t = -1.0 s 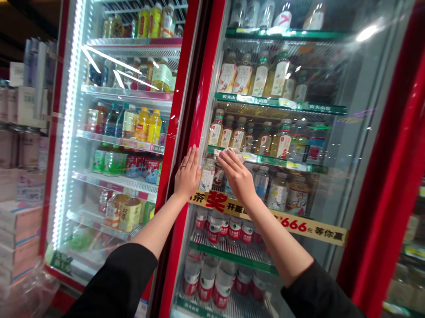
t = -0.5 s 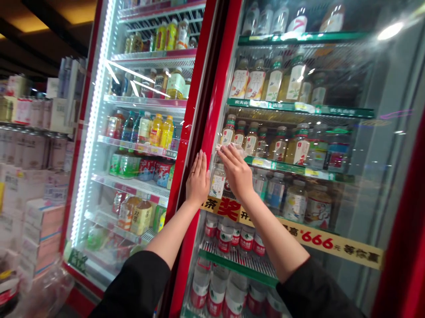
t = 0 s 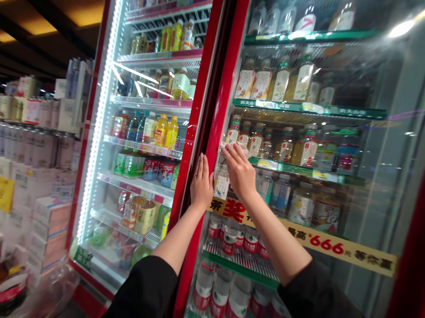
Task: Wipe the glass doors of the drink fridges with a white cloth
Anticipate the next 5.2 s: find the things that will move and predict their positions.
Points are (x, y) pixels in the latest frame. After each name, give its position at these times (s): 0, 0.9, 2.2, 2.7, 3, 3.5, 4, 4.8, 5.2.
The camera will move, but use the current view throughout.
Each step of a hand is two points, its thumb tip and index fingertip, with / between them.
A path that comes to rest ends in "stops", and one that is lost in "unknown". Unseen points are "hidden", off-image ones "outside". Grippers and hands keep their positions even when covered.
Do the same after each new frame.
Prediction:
white cloth: (234, 150) (210, 160) (229, 166) (229, 174) (220, 164) (224, 165) (235, 163) (251, 170) (276, 177)
left hand: (211, 173)/(205, 155) (210, 183)/(199, 165) (208, 184)/(200, 166) (209, 191)/(206, 174) (206, 193)/(204, 177) (203, 202)/(206, 185) (206, 200)/(208, 182) (230, 190)/(235, 171) (232, 191)/(235, 172)
right hand: (229, 161)/(219, 148) (209, 170)/(198, 161) (227, 178)/(212, 166) (226, 186)/(211, 175) (217, 177)/(204, 166) (222, 176)/(209, 165) (231, 176)/(218, 167) (245, 182)/(233, 168) (268, 189)/(258, 172)

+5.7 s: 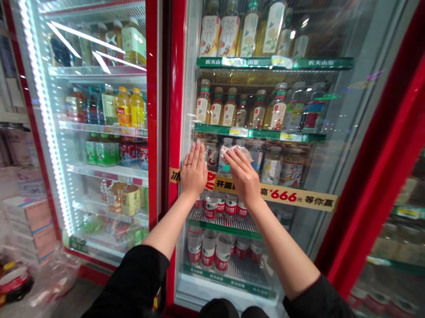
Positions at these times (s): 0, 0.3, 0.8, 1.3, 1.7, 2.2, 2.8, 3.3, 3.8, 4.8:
white cloth: (236, 154) (226, 142) (239, 143) (248, 148) (249, 157) (255, 154) (253, 153) (267, 149) (275, 144) (287, 164)
left hand: (204, 163)/(203, 143) (203, 163)/(203, 143) (204, 163)/(203, 144) (203, 163)/(203, 144) (223, 165)/(223, 144) (233, 167)/(235, 147) stops
right hand: (231, 165)/(220, 151) (223, 155)/(211, 139) (233, 155)/(223, 140) (242, 160)/(231, 145) (246, 168)/(231, 158) (252, 166)/(240, 151) (249, 166)/(237, 152) (259, 160)/(250, 143) (267, 156)/(256, 140) (281, 174)/(268, 163)

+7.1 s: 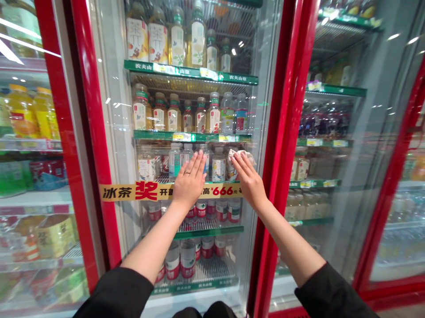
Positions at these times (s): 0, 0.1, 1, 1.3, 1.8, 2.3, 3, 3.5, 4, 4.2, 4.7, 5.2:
white cloth: (242, 159) (249, 161) (260, 145) (260, 162) (255, 167) (248, 169) (253, 164) (238, 166) (233, 164) (235, 171) (233, 170) (237, 172)
left hand: (204, 173)/(204, 156) (204, 174)/(204, 156) (203, 174)/(205, 156) (203, 174)/(204, 156) (203, 175)/(205, 154) (203, 175)/(205, 153) (203, 174)/(205, 155) (203, 175)/(206, 155) (228, 178)/(242, 167) (231, 177)/(239, 171) (235, 184)/(241, 170) (238, 176)/(243, 173)
right hand: (245, 171)/(230, 154) (250, 173)/(236, 158) (260, 162)/(253, 139) (262, 176)/(252, 158) (252, 179)/(245, 161) (240, 182)/(238, 164) (243, 175)/(245, 155) (238, 173)/(231, 166) (239, 172)/(243, 161) (248, 183)/(245, 169) (248, 189)/(254, 171) (251, 191)/(256, 173)

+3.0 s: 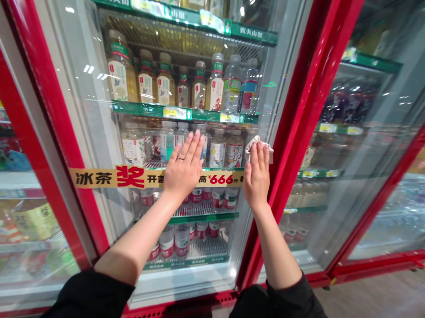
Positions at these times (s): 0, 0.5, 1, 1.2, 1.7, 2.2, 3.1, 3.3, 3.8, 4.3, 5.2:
white cloth: (259, 150) (242, 151) (236, 149) (237, 157) (235, 156) (240, 159) (224, 131) (229, 148) (222, 135) (212, 135) (209, 148)
left hand: (199, 160)/(203, 136) (199, 160)/(203, 136) (228, 166)/(246, 153) (231, 164)/(242, 158) (236, 173)/(245, 156) (241, 163)/(247, 160) (224, 139)/(231, 139) (231, 159)/(237, 154) (222, 149)/(235, 144) (204, 148)/(227, 134) (200, 164)/(219, 153)
right hand: (246, 162)/(251, 139) (241, 160)/(234, 152) (243, 159)/(248, 146) (251, 172)/(249, 156) (250, 178)/(260, 159) (253, 180)/(263, 161) (236, 182)/(248, 162) (235, 183)/(245, 162) (230, 180)/(237, 160) (215, 180)/(224, 159) (209, 182)/(222, 163)

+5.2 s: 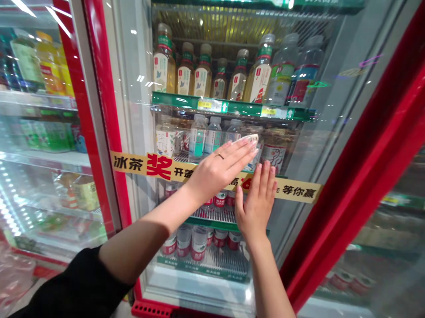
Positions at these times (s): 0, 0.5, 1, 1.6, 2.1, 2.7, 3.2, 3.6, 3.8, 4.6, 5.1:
white cloth: (248, 144) (240, 136) (235, 132) (229, 138) (223, 135) (215, 139) (217, 135) (211, 124) (212, 144) (192, 124) (189, 130)
left hand: (233, 162)/(260, 150) (227, 158)/(258, 140) (222, 156)/(249, 138) (216, 159)/(244, 141) (210, 156)/(236, 138) (203, 159)/(230, 143) (203, 157)/(229, 138) (201, 152)/(224, 127) (199, 164)/(224, 148) (180, 148)/(204, 127) (177, 150)/(201, 129)
right hand: (239, 187)/(262, 165) (236, 186)/(258, 165) (234, 189)/(253, 168) (227, 189)/(243, 167) (226, 188)/(242, 168) (226, 188)/(242, 168) (226, 188)/(241, 168) (218, 190)/(232, 168) (218, 191)/(229, 167) (212, 196)/(221, 173) (211, 196)/(220, 173)

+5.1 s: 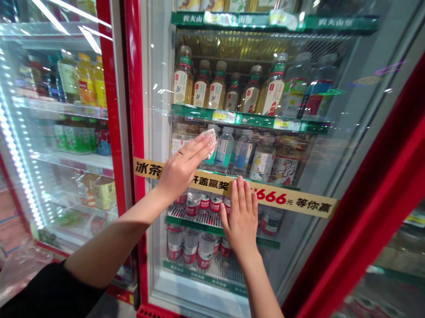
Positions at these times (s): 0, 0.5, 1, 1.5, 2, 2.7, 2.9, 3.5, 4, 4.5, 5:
white cloth: (208, 141) (209, 144) (206, 153) (186, 146) (186, 143) (172, 142) (156, 131) (158, 130) (171, 135) (172, 143) (173, 143)
left hand: (194, 158)/(220, 142) (194, 159)/(220, 145) (193, 165)/(216, 153) (176, 163)/(193, 147) (177, 161)/(192, 142) (162, 158)/(179, 138) (153, 150)/(161, 126) (158, 152)/(168, 126) (164, 153)/(182, 131) (161, 160)/(180, 139) (164, 163)/(180, 143)
right hand: (223, 204)/(234, 183) (220, 203)/(229, 182) (216, 199)/(221, 175) (208, 172)/(211, 150) (206, 171)/(213, 150) (207, 173)/(215, 150) (208, 173)/(213, 151) (203, 176)/(209, 154) (201, 181)/(209, 159) stops

